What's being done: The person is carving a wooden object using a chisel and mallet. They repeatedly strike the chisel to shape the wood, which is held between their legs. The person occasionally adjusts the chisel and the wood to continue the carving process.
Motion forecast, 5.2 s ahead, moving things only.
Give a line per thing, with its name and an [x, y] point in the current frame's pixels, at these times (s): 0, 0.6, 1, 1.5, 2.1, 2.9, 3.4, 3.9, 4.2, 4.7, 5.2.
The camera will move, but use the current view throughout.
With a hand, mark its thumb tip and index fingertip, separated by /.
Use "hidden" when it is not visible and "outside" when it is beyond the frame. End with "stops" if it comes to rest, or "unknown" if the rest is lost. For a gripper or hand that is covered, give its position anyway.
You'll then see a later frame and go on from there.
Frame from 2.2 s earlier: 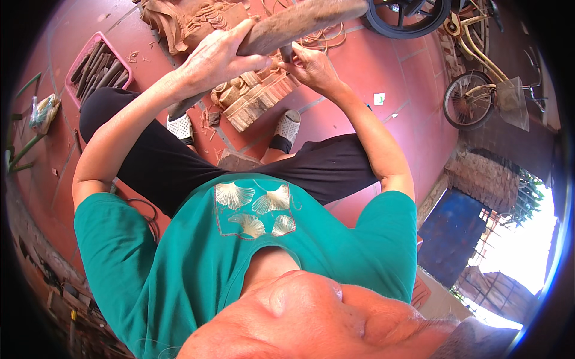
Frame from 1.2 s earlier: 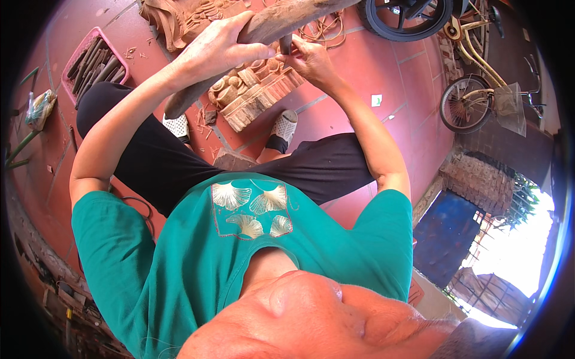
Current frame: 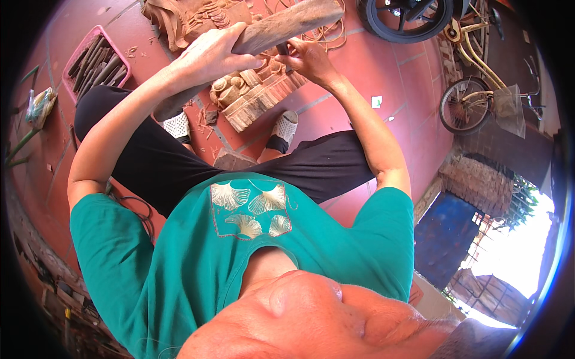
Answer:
long wooden mallet: [252, 40] [244, 30] [256, 26] [263, 23] [260, 18] [263, 29] [273, 24] [273, 21] [272, 28] [280, 23] [281, 23]
dark-handled chisel: [284, 51] [302, 38] [301, 43] [296, 45] [302, 42] [298, 45] [308, 41] [304, 40] [316, 39] stops
left hand: [258, 59]/[242, 35] [262, 46]/[250, 19] [279, 43]/[265, 13] [282, 42]/[269, 17] [284, 34]/[267, 7] [272, 47]/[263, 19] [294, 44]/[280, 15] [291, 40]/[277, 13] [285, 43]/[268, 23] [299, 41]/[290, 7] [300, 41]/[293, 3]
right hand: [276, 59]/[282, 46] [291, 49]/[298, 41] [291, 51]/[297, 43] [288, 52]/[291, 41] [293, 50]/[297, 43] [290, 50]/[295, 40] [299, 46]/[303, 38] [295, 48]/[302, 39] [307, 42]/[311, 36] [304, 45]/[308, 38] [304, 47]/[308, 36]

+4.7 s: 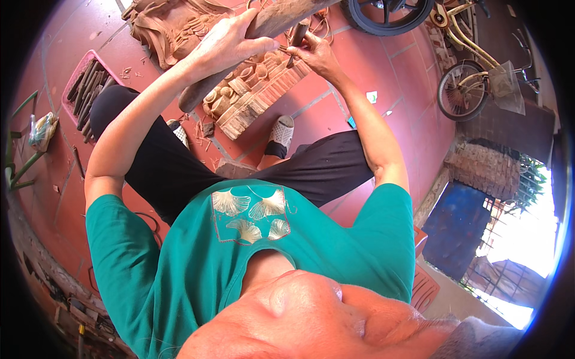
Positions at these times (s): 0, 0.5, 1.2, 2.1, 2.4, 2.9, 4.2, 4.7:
long wooden mallet: [257, 30] [258, 30] [268, 36] [213, 43] [212, 58] [215, 53] [221, 58] [224, 58]
dark-handled chisel: [296, 42] [296, 44] [302, 49] [285, 36] [292, 38] [311, 41] [316, 51] [316, 55]
left hand: [277, 44]/[266, 13] [277, 44]/[268, 9] [284, 54]/[266, 32] [234, 22]/[233, 32] [231, 37]/[230, 48] [232, 31]/[233, 45] [243, 29]/[246, 43] [247, 34]/[249, 46]
right hand: [288, 49]/[292, 41] [288, 50]/[291, 40] [294, 55]/[299, 48] [276, 43]/[289, 31] [284, 39]/[295, 35] [299, 38]/[300, 49] [307, 50]/[313, 46] [306, 52]/[313, 50]

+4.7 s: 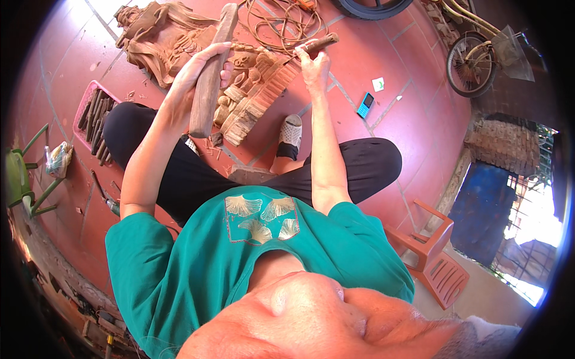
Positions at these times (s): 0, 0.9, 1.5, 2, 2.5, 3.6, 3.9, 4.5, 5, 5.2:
long wooden mallet: [211, 70] [281, 50] [278, 52] [260, 36] [268, 37] [258, 38] [268, 28] [258, 40] [262, 38] [263, 32]
dark-handled chisel: [308, 49] [307, 53] [312, 55] [309, 48] [305, 47] [288, 43] [287, 43] stops
left hand: [227, 43]/[234, 53] [301, 65]/[288, 37] [292, 69]/[283, 41] [279, 52]/[263, 29] [288, 54]/[272, 28] [265, 51]/[261, 24] [274, 46]/[267, 23] [262, 54]/[258, 25] [265, 50]/[260, 27] [269, 50]/[262, 26]
right hand: [297, 48]/[304, 45] [293, 49]/[303, 42] [299, 48]/[308, 42] [297, 48]/[305, 44] [294, 48]/[303, 44] [280, 46]/[290, 41] [282, 45]/[292, 34] [280, 45]/[292, 33] [278, 45]/[290, 38] [276, 45]/[288, 38]

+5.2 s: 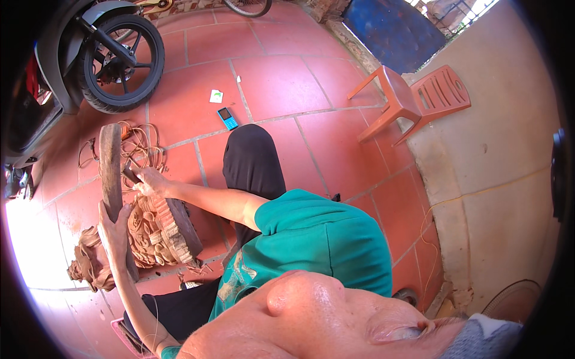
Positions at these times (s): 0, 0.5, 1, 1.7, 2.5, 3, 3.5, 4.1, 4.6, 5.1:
long wooden mallet: [113, 203] [111, 204] [100, 230] [108, 227] [112, 201] [122, 189] [120, 196] [105, 219] [123, 203] [121, 205]
dark-handled chisel: [134, 178] [138, 171] [145, 153] [144, 160] [145, 161] [150, 161] [150, 153] [143, 165] [148, 170] [143, 167]
left hand: [125, 206]/[111, 200] [122, 205]/[117, 202] [101, 210]/[101, 212] [109, 206]/[105, 206] [125, 197]/[107, 193] [134, 183]/[113, 175] [131, 190]/[113, 187] [108, 198]/[102, 196] [135, 201]/[115, 195] [131, 202]/[114, 198]
right hand: [136, 186]/[133, 175] [135, 182]/[137, 176] [140, 163]/[142, 153] [142, 170]/[139, 162] [143, 171]/[141, 163] [145, 171]/[141, 162] [144, 157]/[146, 149] [142, 175]/[138, 167] [144, 181]/[140, 175] [141, 179]/[139, 173]

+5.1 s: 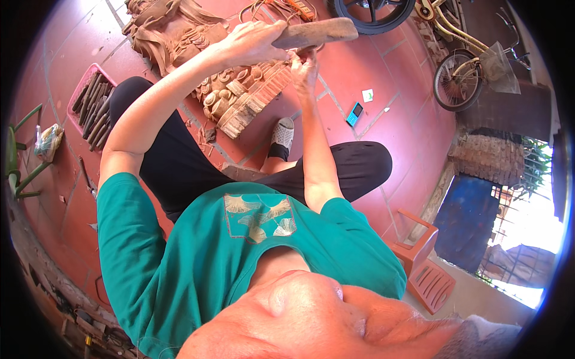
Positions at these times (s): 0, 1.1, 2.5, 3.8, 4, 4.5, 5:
long wooden mallet: [274, 41] [228, 40] [213, 48] [223, 49] [226, 42] [229, 51] [232, 59]
dark-handled chisel: [303, 52] [320, 52] [306, 43] [278, 46] [277, 47] [268, 52] [262, 54]
left hand: [284, 54]/[278, 31] [262, 12]/[252, 24] [249, 14]/[238, 23] [261, 19]/[255, 26] [267, 26]/[260, 20] [238, 68]/[226, 44] [244, 73]/[227, 56]
right hand: [289, 53]/[296, 48] [309, 47]/[322, 46] [294, 41]/[306, 40] [266, 53]/[270, 47] [268, 55]/[273, 52] [262, 62]/[268, 53] [257, 62]/[262, 55]

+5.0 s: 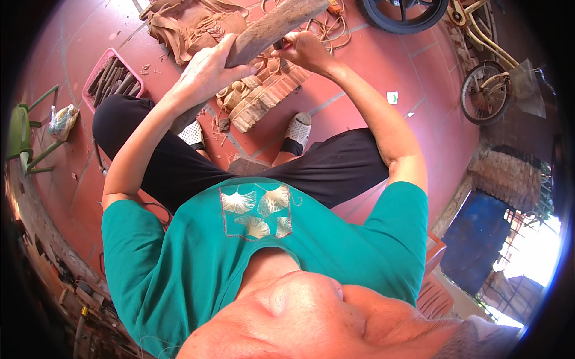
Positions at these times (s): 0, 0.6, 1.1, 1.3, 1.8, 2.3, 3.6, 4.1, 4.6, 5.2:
long wooden mallet: [242, 51] [235, 43] [238, 40] [249, 42] [249, 41] [242, 39] [246, 41] [237, 37] [242, 40] [248, 38]
dark-handled chisel: [279, 46] [297, 34] [294, 36] [290, 39] [293, 39] [294, 35] [283, 40] [276, 42] [294, 35] [292, 34]
left hand: [254, 67]/[237, 48] [250, 56]/[240, 37] [262, 47]/[250, 29] [263, 57]/[250, 37] [266, 55]/[251, 33] [262, 50]/[249, 25] [262, 54]/[246, 33] [257, 50]/[240, 31] [263, 52]/[243, 35] [266, 53]/[247, 33]
right hand: [273, 55]/[279, 47] [290, 42]/[294, 34] [286, 46]/[290, 40] [283, 48]/[286, 40] [284, 47]/[287, 40] [290, 41]/[291, 37] [278, 50]/[281, 40] [271, 52]/[279, 43] [288, 40]/[290, 37] [285, 42]/[288, 37]

